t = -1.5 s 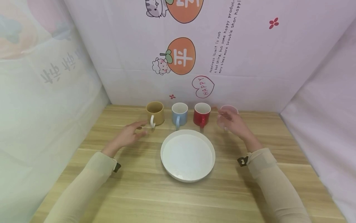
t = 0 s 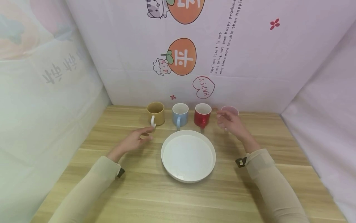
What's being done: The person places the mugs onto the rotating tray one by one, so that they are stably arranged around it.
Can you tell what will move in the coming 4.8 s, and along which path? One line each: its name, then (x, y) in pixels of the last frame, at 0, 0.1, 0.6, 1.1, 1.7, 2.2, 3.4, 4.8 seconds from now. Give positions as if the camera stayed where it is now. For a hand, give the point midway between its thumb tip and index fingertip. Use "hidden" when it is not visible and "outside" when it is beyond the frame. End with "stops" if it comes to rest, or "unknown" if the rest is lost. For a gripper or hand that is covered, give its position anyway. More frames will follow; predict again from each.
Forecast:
left hand: (156, 133) (156, 134) (159, 136) (162, 139) (164, 141) (166, 142) stops
right hand: (221, 114) (221, 114) (221, 115) (220, 115) (220, 115) (219, 115) (217, 117) (211, 119)

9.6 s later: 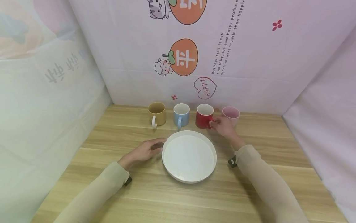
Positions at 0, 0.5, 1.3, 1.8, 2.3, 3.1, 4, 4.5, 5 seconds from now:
red mug: (205, 116) (205, 116) (205, 116) (204, 117) (199, 120) (189, 127) (182, 135) (181, 137) (180, 137)
right hand: (214, 123) (214, 124) (215, 125) (214, 127) (210, 130) (203, 135) (198, 142) (197, 144) (194, 144)

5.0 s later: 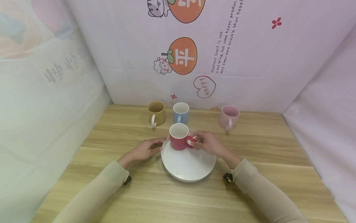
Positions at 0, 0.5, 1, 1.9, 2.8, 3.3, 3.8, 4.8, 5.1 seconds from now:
red mug: (179, 136) (179, 136) (178, 136) (179, 138) (175, 142) stops
right hand: (194, 143) (194, 138) (194, 136) (195, 133) (204, 126) (207, 125) (209, 123) (217, 123) (219, 123)

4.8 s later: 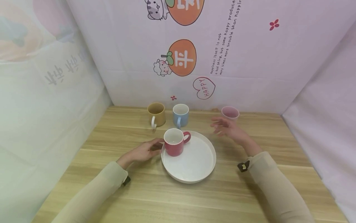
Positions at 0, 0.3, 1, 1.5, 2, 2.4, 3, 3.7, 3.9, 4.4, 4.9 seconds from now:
right hand: (216, 124) (219, 124) (225, 124) (229, 124) (234, 123) (237, 123) (236, 125) (233, 125) (235, 125) (237, 124) (238, 122)

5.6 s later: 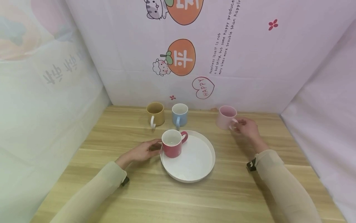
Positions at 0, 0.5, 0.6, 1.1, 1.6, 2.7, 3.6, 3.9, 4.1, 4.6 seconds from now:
pink mug: (226, 117) (226, 117) (226, 117) (225, 117) (222, 118) (217, 120) (211, 123) (208, 125) (206, 126) (202, 131)
right hand: (238, 122) (238, 122) (238, 122) (238, 122) (236, 123) (232, 126) (226, 130) (224, 131) (222, 132) (217, 137)

